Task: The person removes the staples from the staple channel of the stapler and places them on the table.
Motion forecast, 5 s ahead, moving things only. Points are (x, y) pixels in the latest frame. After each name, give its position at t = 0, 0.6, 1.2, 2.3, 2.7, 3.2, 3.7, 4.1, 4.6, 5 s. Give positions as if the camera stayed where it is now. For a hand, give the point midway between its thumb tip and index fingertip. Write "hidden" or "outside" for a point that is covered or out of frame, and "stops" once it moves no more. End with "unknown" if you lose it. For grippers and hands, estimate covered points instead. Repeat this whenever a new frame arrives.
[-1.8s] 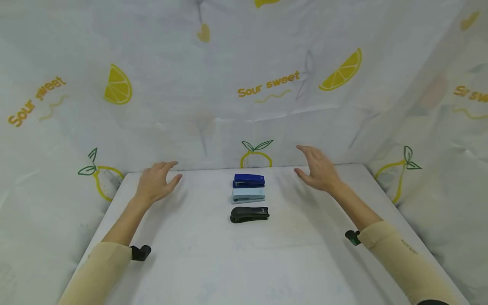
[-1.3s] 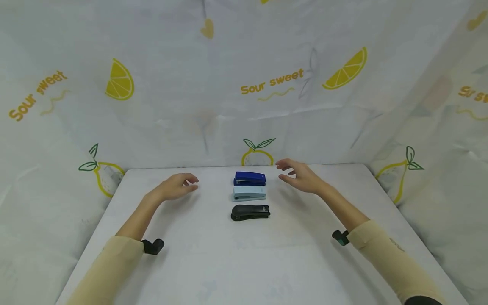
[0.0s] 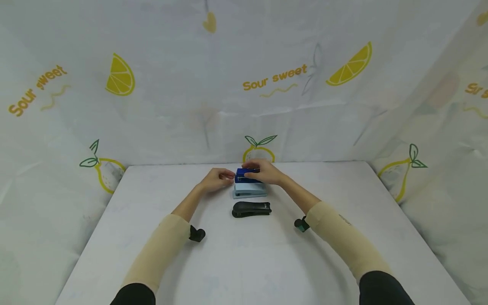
dark blue stapler: (249, 176) (249, 174) (249, 175) (254, 178) (255, 178) stops
right hand: (249, 171) (245, 174) (246, 172) (260, 162) (265, 161) (280, 159) (293, 164) (299, 170) (297, 160) (281, 160)

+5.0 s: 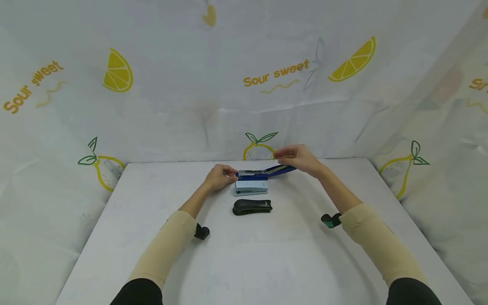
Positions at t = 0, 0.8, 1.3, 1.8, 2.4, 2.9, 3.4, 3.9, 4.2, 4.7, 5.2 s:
strip of silver staples: hidden hidden hidden hidden hidden hidden hidden hidden hidden (248, 166) (261, 160)
right hand: (282, 158) (256, 169) (252, 172) (252, 173) (253, 174) (252, 174) (252, 173) (250, 172) (252, 170) (256, 165) (271, 159)

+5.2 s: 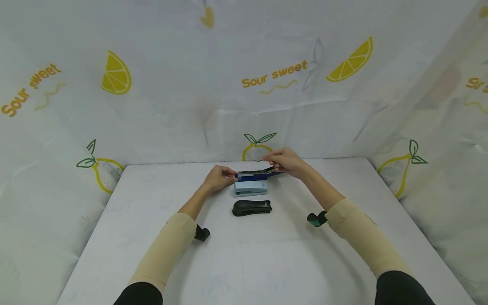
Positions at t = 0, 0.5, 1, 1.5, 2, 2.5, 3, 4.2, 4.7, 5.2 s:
dark blue stapler: (258, 176) (258, 177) (259, 177) (259, 177) (259, 177) (259, 177) (259, 176) (275, 170) stops
strip of silver staples: (260, 161) (280, 157) (300, 163) (303, 170) (299, 174) stops
left hand: (242, 178) (242, 178) (242, 177) (242, 177) (242, 178) (242, 178) (242, 178) (239, 192) stops
right hand: (270, 159) (289, 156) (308, 162) (313, 169) (310, 173) (310, 175) (311, 173) (279, 167) (262, 175) (250, 179)

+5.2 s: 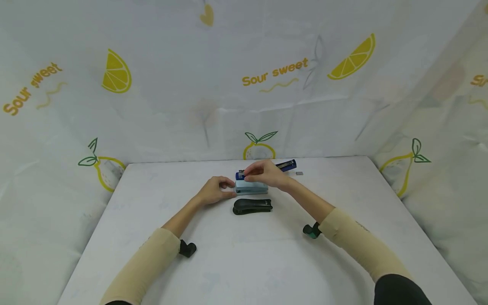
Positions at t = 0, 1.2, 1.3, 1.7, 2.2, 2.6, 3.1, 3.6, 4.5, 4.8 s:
right hand: (251, 178) (242, 186) (242, 186) (242, 186) (242, 186) (242, 186) (248, 179) (261, 173) (292, 171) (298, 173)

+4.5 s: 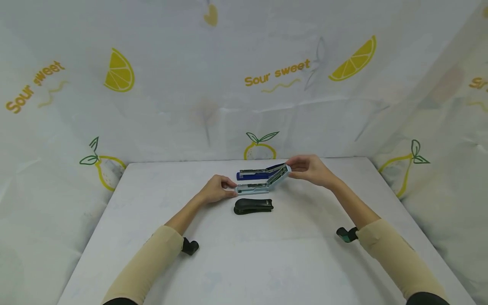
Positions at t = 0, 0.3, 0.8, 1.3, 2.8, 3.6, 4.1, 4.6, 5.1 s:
light blue stapler: (259, 188) (260, 188) (260, 188) (260, 188) (260, 188) (259, 189) (249, 189) stops
right hand: (293, 171) (299, 174) (303, 180) (304, 180) (278, 176) (260, 183) (257, 187) stops

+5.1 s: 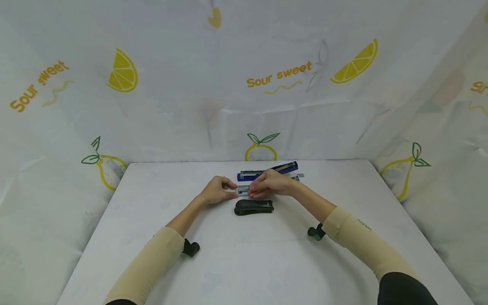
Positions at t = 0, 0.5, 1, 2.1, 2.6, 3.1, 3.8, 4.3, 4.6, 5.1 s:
light blue stapler: (247, 191) (246, 191) (244, 191) (260, 190) stops
strip of silver staples: hidden hidden (243, 188) (258, 174) (279, 166) (296, 165) (309, 176) (305, 182) (304, 185) (304, 187)
right hand: (256, 190) (255, 188) (252, 188) (269, 174) (291, 166) (309, 166) (320, 176) (316, 183) (316, 187) (317, 188)

